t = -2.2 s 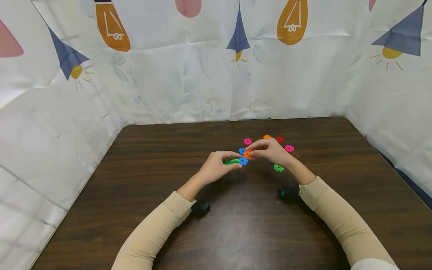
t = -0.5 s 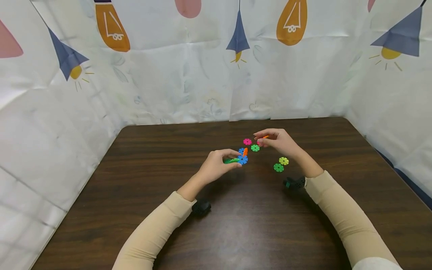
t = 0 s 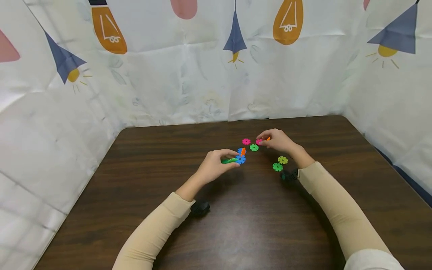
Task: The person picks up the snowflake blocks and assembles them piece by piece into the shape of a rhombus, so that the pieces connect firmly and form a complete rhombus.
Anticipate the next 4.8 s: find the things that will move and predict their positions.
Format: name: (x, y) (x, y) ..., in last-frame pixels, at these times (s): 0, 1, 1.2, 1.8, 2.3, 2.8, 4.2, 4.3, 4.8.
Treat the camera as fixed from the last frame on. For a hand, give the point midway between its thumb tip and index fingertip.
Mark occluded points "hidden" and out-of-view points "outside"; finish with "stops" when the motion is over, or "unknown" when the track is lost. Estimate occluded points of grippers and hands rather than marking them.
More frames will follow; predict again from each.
pink snowflake block: (259, 142) (259, 141) (259, 141) (262, 142) (262, 142) (257, 141) (247, 150) stops
right hand: (253, 142) (254, 141) (255, 142) (257, 143) (258, 141) (250, 141) (242, 146) stops

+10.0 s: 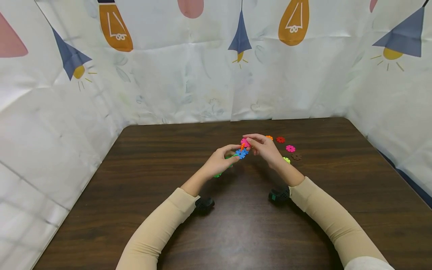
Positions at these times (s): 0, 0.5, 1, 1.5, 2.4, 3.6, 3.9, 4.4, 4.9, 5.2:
chain of interlocked snowflake blocks: (234, 157) (230, 157) (231, 157) (231, 157) (233, 158) (233, 162) (234, 163) stops
orange snowflake block: (243, 148) (238, 147) (238, 147) (238, 149) (238, 151) (237, 153) (238, 154) stops
pink snowflake block: (245, 143) (241, 141) (241, 141) (242, 143) (242, 147) (243, 151) stops
light green snowflake block: (256, 148) (256, 148) (256, 147) (259, 145) (251, 140) (250, 146) stops
right hand: (239, 138) (249, 134) (251, 147) (254, 144) (246, 138) (247, 146) stops

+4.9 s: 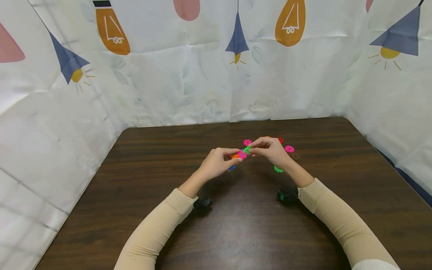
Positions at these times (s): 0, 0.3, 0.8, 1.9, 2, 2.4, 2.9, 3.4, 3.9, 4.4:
chain of interlocked snowflake blocks: (232, 167) (231, 167) (231, 164) (234, 149) (234, 148) (234, 150) (231, 154) (232, 153) (234, 156) (237, 161)
orange snowflake block: (236, 157) (238, 156) (243, 157) (248, 147) (247, 145) (246, 148) (242, 156) (244, 152) (247, 159) (249, 164)
pink snowflake block: (242, 154) (244, 154) (248, 153) (254, 146) (254, 144) (252, 146) (249, 155) (250, 150) (253, 159) (256, 166)
light green snowflake block: (247, 150) (249, 149) (254, 148) (261, 144) (260, 143) (259, 142) (257, 155) (259, 149) (261, 160) (264, 167)
green snowflake block: (278, 169) (278, 169) (278, 169) (278, 169) (278, 169) (278, 169) (278, 169) (279, 168) (282, 170) (268, 151)
left hand: (235, 157) (234, 160) (230, 155) (206, 144) (206, 143) (208, 140) (205, 142) (204, 144) (208, 145) (211, 147)
right hand: (245, 150) (246, 148) (250, 148) (258, 145) (258, 144) (256, 143) (260, 148) (270, 170) (273, 169) (261, 150)

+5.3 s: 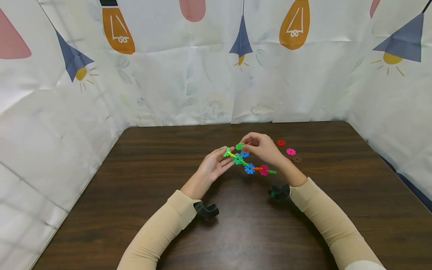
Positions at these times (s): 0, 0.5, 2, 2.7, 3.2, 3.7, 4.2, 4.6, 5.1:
chain of interlocked snowflake blocks: (244, 164) (245, 165) (243, 164) (236, 167) (235, 167) (234, 167) (235, 167) stops
orange snowflake block: (257, 169) (257, 169) hidden (249, 173) (247, 174) (245, 172) (247, 172) stops
pink snowflake block: (264, 170) (264, 171) (262, 173) (257, 175) (255, 175) (253, 174) (254, 173) (255, 174) (256, 175)
light green snowflake block: (272, 172) (272, 173) hidden (265, 178) (263, 178) (261, 176) (262, 176) (264, 177) (265, 179)
green snowflake block: (240, 146) (235, 149) (230, 150) (226, 152) (226, 152) (224, 151) (225, 152) (227, 152) (228, 153)
right hand: (235, 146) (230, 149) (227, 150) (238, 148) (240, 153) (241, 155) (241, 149) (238, 149) (234, 151)

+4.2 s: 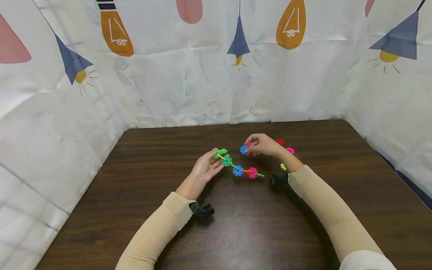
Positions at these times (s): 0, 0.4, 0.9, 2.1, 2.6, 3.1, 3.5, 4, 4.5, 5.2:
chain of interlocked snowflake blocks: (234, 167) (235, 167) (236, 167) (237, 167) (238, 167) (240, 168) (240, 170) (243, 174) (244, 176) (241, 179)
orange snowflake block: (246, 172) (248, 172) (248, 173) (250, 174) (251, 173) (253, 173) (253, 176) (257, 177) (257, 179) (255, 181)
pink snowflake block: (252, 173) (254, 173) (255, 175) (256, 176) (259, 174) (261, 175) (260, 177) (264, 177) (264, 179) (262, 181)
light green snowflake block: (261, 175) (262, 176) (263, 178) (264, 179) (267, 176) (270, 178) (269, 180) (272, 177) (273, 179) (270, 182)
green snowflake block: (223, 151) (225, 152) (227, 152) (228, 152) (228, 153) (229, 153) (230, 156) (230, 162) (229, 164) (228, 166)
blue snowflake block: (244, 150) (241, 149) (237, 152) (235, 152) (234, 153) (235, 153) (236, 155) (236, 159) (236, 161) (234, 164)
left hand: (211, 149) (213, 149) (214, 150) (219, 150) (221, 151) (223, 151) (223, 154) (224, 159) stops
right hand: (239, 149) (237, 149) (233, 151) (230, 152) (229, 152) (230, 152) (231, 154) (233, 155) (254, 137) (264, 140)

